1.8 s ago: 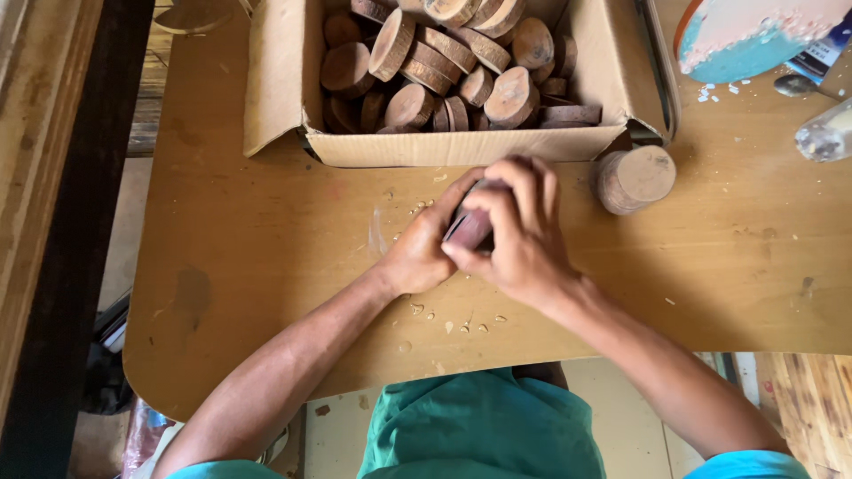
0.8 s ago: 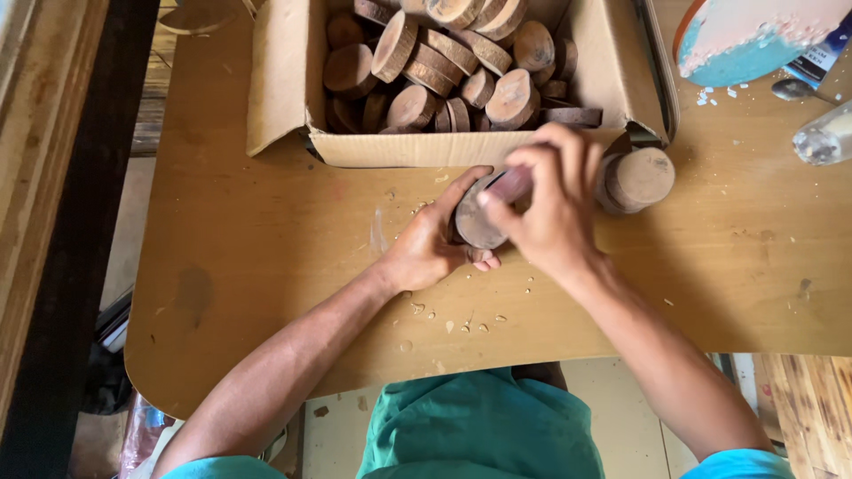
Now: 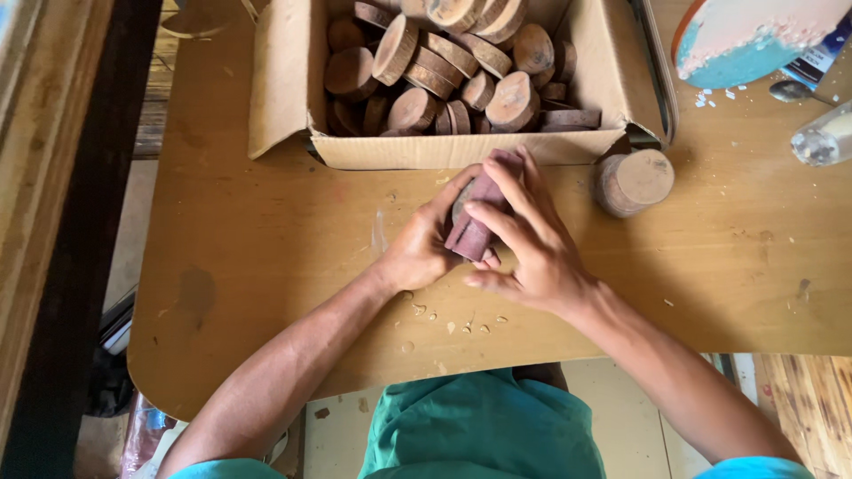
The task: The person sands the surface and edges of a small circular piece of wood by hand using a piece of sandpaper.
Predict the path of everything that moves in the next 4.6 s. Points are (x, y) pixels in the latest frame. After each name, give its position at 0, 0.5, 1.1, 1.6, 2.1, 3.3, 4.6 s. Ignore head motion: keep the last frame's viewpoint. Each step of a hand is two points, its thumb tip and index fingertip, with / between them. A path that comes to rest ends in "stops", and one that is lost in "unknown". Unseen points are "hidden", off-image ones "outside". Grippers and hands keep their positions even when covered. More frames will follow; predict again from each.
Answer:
maroon sandpaper roll: (485, 205) (485, 204) (521, 156) (493, 199) (484, 203) (519, 164) (524, 167)
right hand: (461, 281)/(466, 205) (459, 256)/(497, 207) (485, 199)/(531, 160) (465, 248)/(503, 208) (462, 246)/(495, 211) (489, 204)/(529, 179) (496, 207)/(531, 178)

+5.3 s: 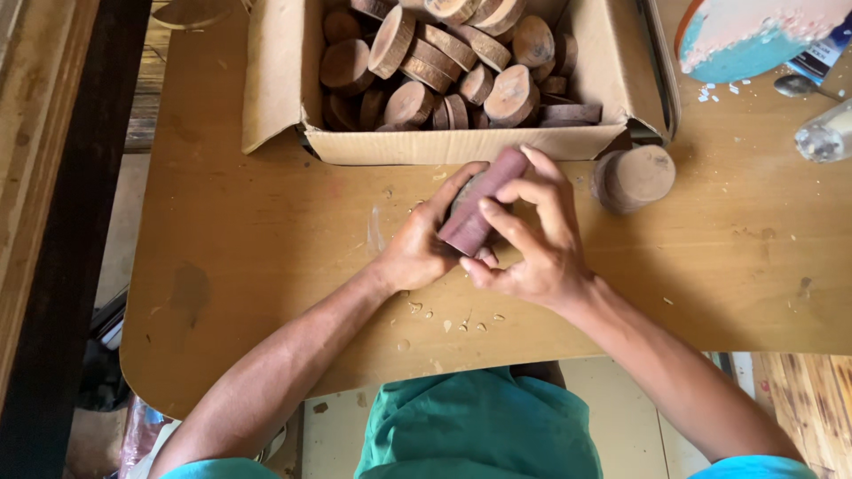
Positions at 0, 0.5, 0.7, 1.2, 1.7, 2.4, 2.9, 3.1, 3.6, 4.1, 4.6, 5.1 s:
round wooden disc: (477, 208) (476, 208) (472, 211) (474, 209) (474, 208) (473, 208) (473, 207) (476, 212) (473, 208) (458, 177) (482, 215) (481, 214)
maroon sandpaper roll: (485, 201) (520, 157) (477, 202) (479, 205) (500, 176) (489, 196) (482, 203) (528, 155) (529, 157) (560, 139) (506, 186) (532, 166)
left hand: (483, 270)/(493, 178) (485, 256)/(480, 167) (490, 251)/(492, 159) (479, 263)/(488, 167) (481, 256)/(486, 165) (486, 253)/(485, 166) (469, 254)/(486, 163) (483, 250)/(487, 166) (490, 250)/(485, 162) (477, 223)/(446, 126) (484, 254)/(493, 164) (492, 258)/(487, 170)
right hand: (463, 251)/(483, 206) (491, 203)/(523, 156) (450, 251)/(478, 208) (455, 254)/(480, 217) (469, 212)/(495, 183) (458, 241)/(483, 208) (452, 239)/(473, 213) (491, 188)/(528, 160) (489, 192)/(523, 163) (522, 182)/(565, 144) (471, 224)/(502, 193) (493, 205)/(525, 175)

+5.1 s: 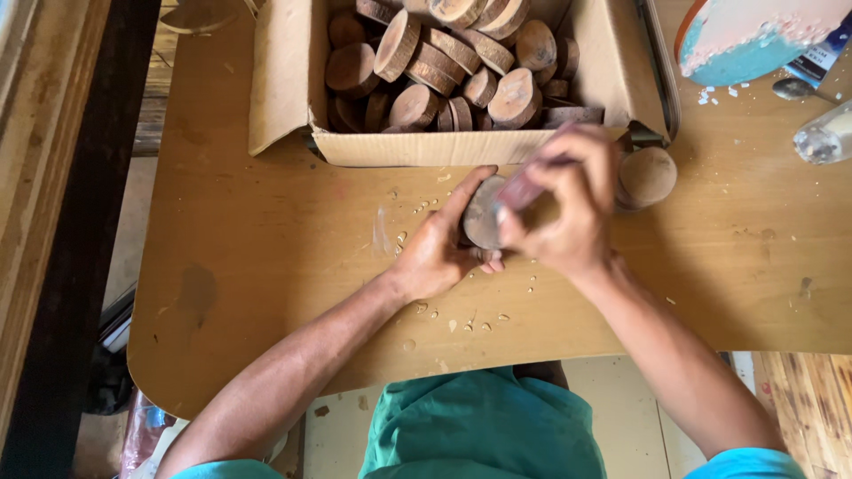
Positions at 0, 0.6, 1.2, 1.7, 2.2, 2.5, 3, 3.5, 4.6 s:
round wooden disc: (490, 214) (487, 214) (492, 230) (492, 249) (492, 235) (490, 239) (490, 238) (487, 227) (488, 226)
maroon sandpaper roll: (542, 168) (530, 176) (507, 221) (507, 239) (506, 232) (512, 231) (504, 245) (501, 227) (486, 223)
left hand: (500, 258)/(496, 171) (497, 256)/(497, 170) (483, 270)/(506, 187) (480, 294)/(513, 226) (483, 275)/(509, 204) (488, 283)/(514, 204) (487, 281)/(513, 201) (487, 274)/(506, 195) (492, 275)/(493, 184)
right hand: (503, 205)/(534, 176) (495, 208)/(519, 187) (488, 270)/(505, 223) (488, 295)/(501, 245) (487, 288)/(500, 238) (495, 283)/(507, 235) (485, 303)/(496, 252) (477, 276)/(495, 233) (466, 279)/(484, 221)

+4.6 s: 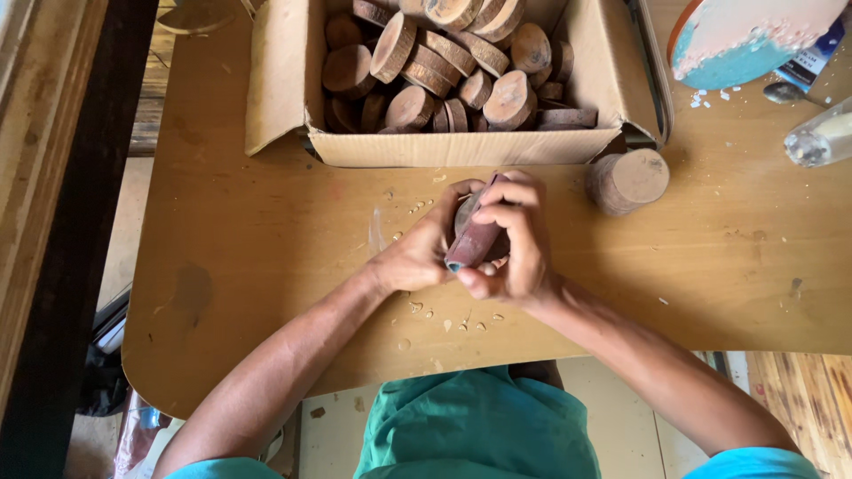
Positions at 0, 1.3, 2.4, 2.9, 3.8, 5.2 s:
maroon sandpaper roll: (479, 224) (499, 213) (482, 231) (482, 218) (489, 209) (518, 192)
left hand: (486, 275)/(487, 185) (495, 267)/(478, 186) (498, 298)/(505, 218) (496, 281)/(504, 208) (495, 289)/(502, 223) (489, 283)/(502, 199)
right hand: (459, 279)/(478, 221) (516, 250)/(507, 198) (461, 280)/(474, 231) (465, 267)/(474, 220) (474, 245)/(481, 205) (499, 215)/(515, 190)

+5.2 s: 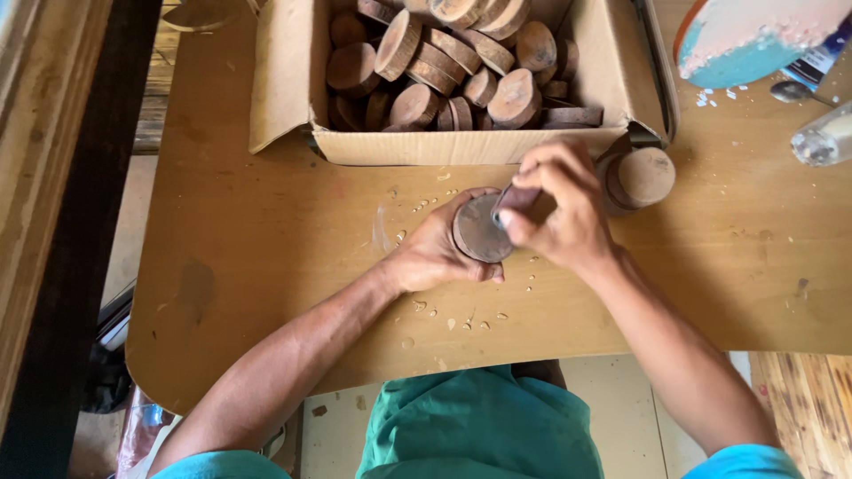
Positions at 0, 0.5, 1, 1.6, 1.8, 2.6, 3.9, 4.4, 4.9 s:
maroon sandpaper roll: (523, 190) (530, 183) (518, 197) (497, 231) (505, 204) (483, 224) (487, 215) (501, 197) (511, 192)
left hand: (493, 281)/(506, 197) (492, 295)/(503, 214) (492, 284)/(505, 204) (497, 288)/(517, 215) (484, 277)/(505, 219) (491, 278)/(500, 220) (496, 282)/(504, 189) (491, 271)/(490, 184) (492, 273)/(493, 191)
right hand: (504, 213)/(519, 189) (508, 203)/(527, 178) (501, 228)/(522, 194) (496, 290)/(505, 236) (515, 259)/(530, 205) (490, 289)/(485, 212) (477, 274)/(494, 208) (486, 247)/(509, 189) (504, 243)/(521, 184)

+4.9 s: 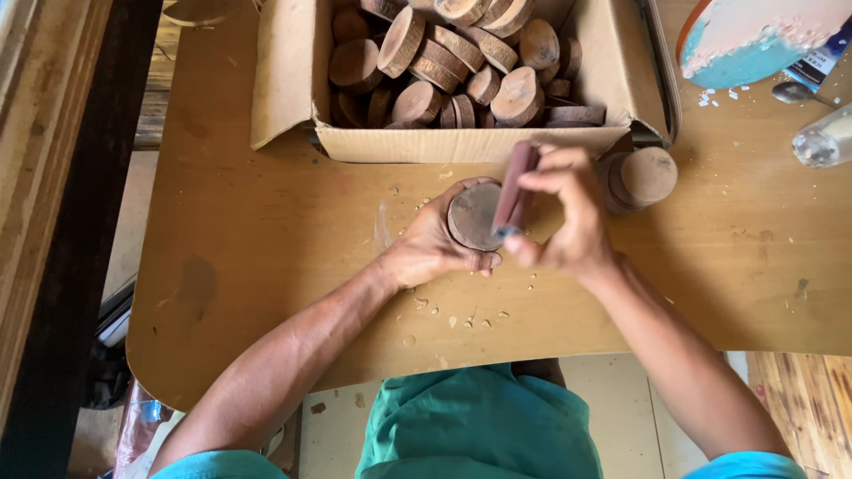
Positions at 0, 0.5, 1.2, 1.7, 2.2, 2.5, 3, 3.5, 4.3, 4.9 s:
maroon sandpaper roll: (515, 190) (521, 176) (489, 219) (484, 218) (481, 204) (481, 217) (472, 222) (476, 219) (481, 215) (485, 201)
left hand: (496, 271)/(497, 189) (493, 267)/(496, 192) (492, 275)/(499, 194) (495, 276)/(502, 203) (493, 271)/(500, 195) (498, 280)/(506, 201) (498, 279)/(505, 216) (499, 281)/(509, 207) (497, 279)/(498, 202) (493, 273)/(498, 201)
right hand: (508, 241)/(526, 182) (519, 222)/(534, 165) (490, 283)/(497, 214) (487, 286)/(492, 217) (478, 259)/(492, 200) (477, 279)/(489, 214) (463, 287)/(476, 222) (475, 284)/(484, 219) (481, 275)/(489, 211) (478, 256)/(490, 193)

